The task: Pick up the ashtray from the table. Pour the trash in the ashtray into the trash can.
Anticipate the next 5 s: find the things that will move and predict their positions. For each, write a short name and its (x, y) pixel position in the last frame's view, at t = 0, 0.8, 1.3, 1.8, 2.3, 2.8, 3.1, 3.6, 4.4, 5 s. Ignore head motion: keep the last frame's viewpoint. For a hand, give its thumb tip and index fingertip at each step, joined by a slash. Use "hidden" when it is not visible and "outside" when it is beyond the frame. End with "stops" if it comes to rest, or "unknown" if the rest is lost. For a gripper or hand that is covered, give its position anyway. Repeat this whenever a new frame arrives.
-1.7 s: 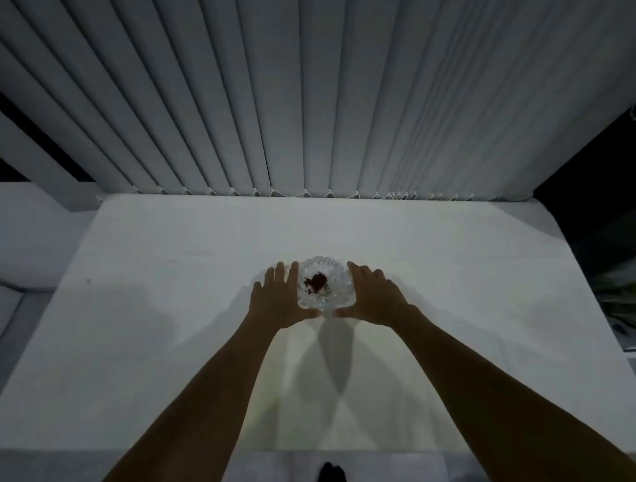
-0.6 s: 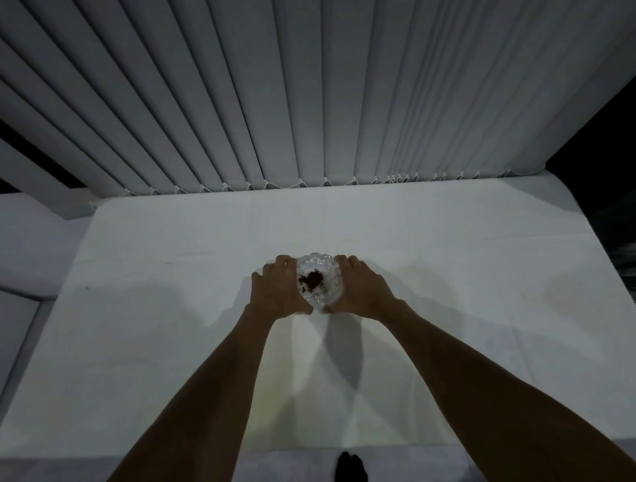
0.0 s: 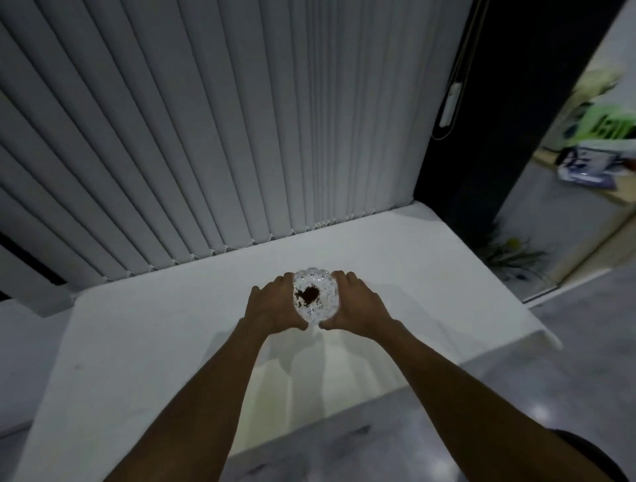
clear glass ashtray: (316, 295) outside outside outside outside outside outside outside outside outside
dark brown clump of trash: (309, 294) outside outside outside outside outside outside outside hidden hidden
left hand: (310, 326)/(294, 282) outside/(620, 424) outside outside outside outside outside outside outside outside
right hand: (318, 326)/(332, 279) outside outside outside outside outside outside outside outside outside

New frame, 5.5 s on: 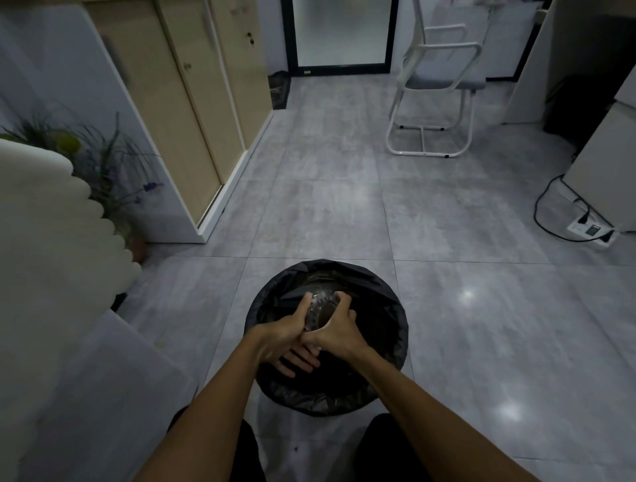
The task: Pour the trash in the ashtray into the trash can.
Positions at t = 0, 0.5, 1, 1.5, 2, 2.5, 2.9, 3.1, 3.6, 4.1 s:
clear glass ashtray: (322, 313) (296, 352) (293, 353) (289, 364) (295, 357) (306, 334) (305, 290) (311, 300) (314, 326) (305, 269)
left hand: (311, 294)/(316, 361) (271, 315)/(245, 308) (264, 314)/(250, 319) (266, 313)/(252, 318) (270, 312)/(257, 318) (276, 311)/(245, 311) (305, 273)/(327, 295) (298, 278)/(312, 305) (307, 371)/(306, 311) (300, 317)/(294, 258)
right hand: (298, 339)/(334, 294) (306, 384)/(289, 315) (303, 380)/(292, 314) (310, 387)/(279, 328) (313, 368)/(292, 316) (311, 364)/(308, 295) (286, 329)/(303, 259) (303, 334)/(319, 276) (315, 365)/(325, 303) (308, 308)/(311, 252)

